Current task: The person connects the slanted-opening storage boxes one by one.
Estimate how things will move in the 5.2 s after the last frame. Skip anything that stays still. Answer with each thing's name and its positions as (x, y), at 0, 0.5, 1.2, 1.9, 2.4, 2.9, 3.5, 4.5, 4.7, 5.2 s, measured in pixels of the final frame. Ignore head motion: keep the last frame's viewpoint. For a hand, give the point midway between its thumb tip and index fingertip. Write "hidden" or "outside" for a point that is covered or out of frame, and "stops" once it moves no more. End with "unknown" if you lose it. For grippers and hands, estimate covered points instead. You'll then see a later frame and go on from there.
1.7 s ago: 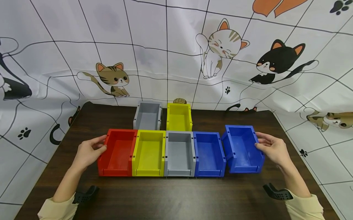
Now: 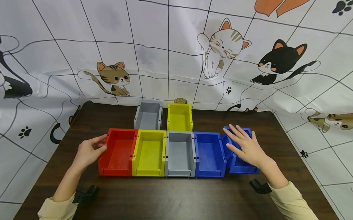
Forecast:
red storage box: (118, 152) (118, 152) (118, 152) (118, 152) (118, 152) (118, 152) (118, 152) (116, 153) (114, 153) (108, 153)
yellow storage box: (149, 153) (149, 153) (149, 153) (149, 153) (149, 153) (149, 153) (149, 153) (148, 153) (145, 153) (140, 154)
gray storage box: (180, 153) (180, 153) (180, 153) (180, 153) (180, 153) (180, 153) (180, 153) (178, 154) (176, 154) (171, 154)
blue storage box: (210, 154) (210, 154) (210, 154) (210, 154) (210, 154) (210, 154) (210, 154) (208, 155) (206, 155) (201, 155)
blue storage box: (241, 151) (241, 152) (239, 153) (238, 154) (237, 154) (237, 155) (238, 156) (236, 156) (233, 156) (228, 155)
left hand: (106, 141) (105, 140) (105, 140) (105, 140) (105, 140) (104, 140) (105, 140) (103, 140) (101, 141) (94, 142)

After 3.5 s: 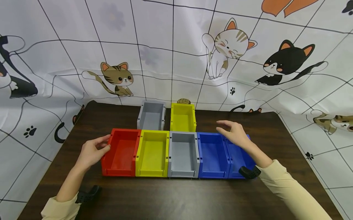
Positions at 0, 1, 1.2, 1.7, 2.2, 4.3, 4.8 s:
red storage box: (121, 153) (120, 153) (117, 153) (111, 153) stops
yellow storage box: (153, 153) (151, 153) (148, 153) (143, 154) stops
gray storage box: (184, 155) (182, 154) (180, 155) (174, 154) stops
blue storage box: (213, 155) (211, 156) (210, 156) (204, 156) stops
blue storage box: (242, 157) (240, 157) (237, 157) (232, 156) stops
yellow storage box: (183, 118) (183, 118) (183, 118) (183, 118) (183, 118) (254, 127) (270, 143)
left hand: (109, 140) (106, 140) (104, 141) (98, 142) stops
right hand: (215, 125) (190, 108) (190, 108) (190, 110) (190, 111) (262, 115) (278, 129)

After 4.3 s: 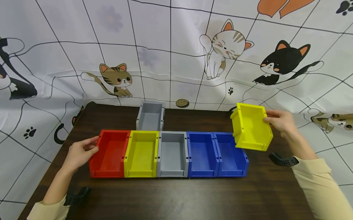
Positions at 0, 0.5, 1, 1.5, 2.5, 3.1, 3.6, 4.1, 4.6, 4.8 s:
yellow storage box: (252, 126) (267, 142) (266, 149) (263, 149) (262, 150) (261, 150) (260, 151) (259, 152) (256, 154) (257, 155)
right hand: (260, 115) (275, 128) (272, 135) (269, 135) (267, 133) (244, 138) (241, 136) (242, 136) (237, 138) (238, 139)

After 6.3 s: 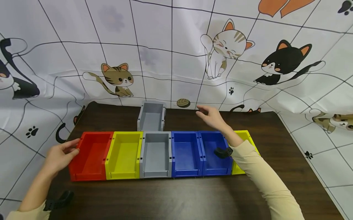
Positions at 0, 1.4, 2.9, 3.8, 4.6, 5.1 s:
gray storage box: (152, 117) (152, 117) (180, 106) (243, 122) (280, 139) (279, 146)
right hand: (195, 110) (160, 110) (191, 98) (255, 113) (288, 129) (286, 136)

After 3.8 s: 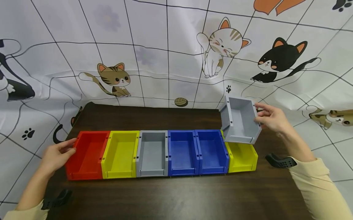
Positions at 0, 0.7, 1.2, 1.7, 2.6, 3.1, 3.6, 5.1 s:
gray storage box: (240, 120) (277, 137) (276, 143) (273, 145) (272, 142) (271, 142) (270, 142) (268, 146)
right hand: (252, 111) (285, 127) (283, 134) (279, 134) (280, 133) (277, 132) (277, 132) (248, 130)

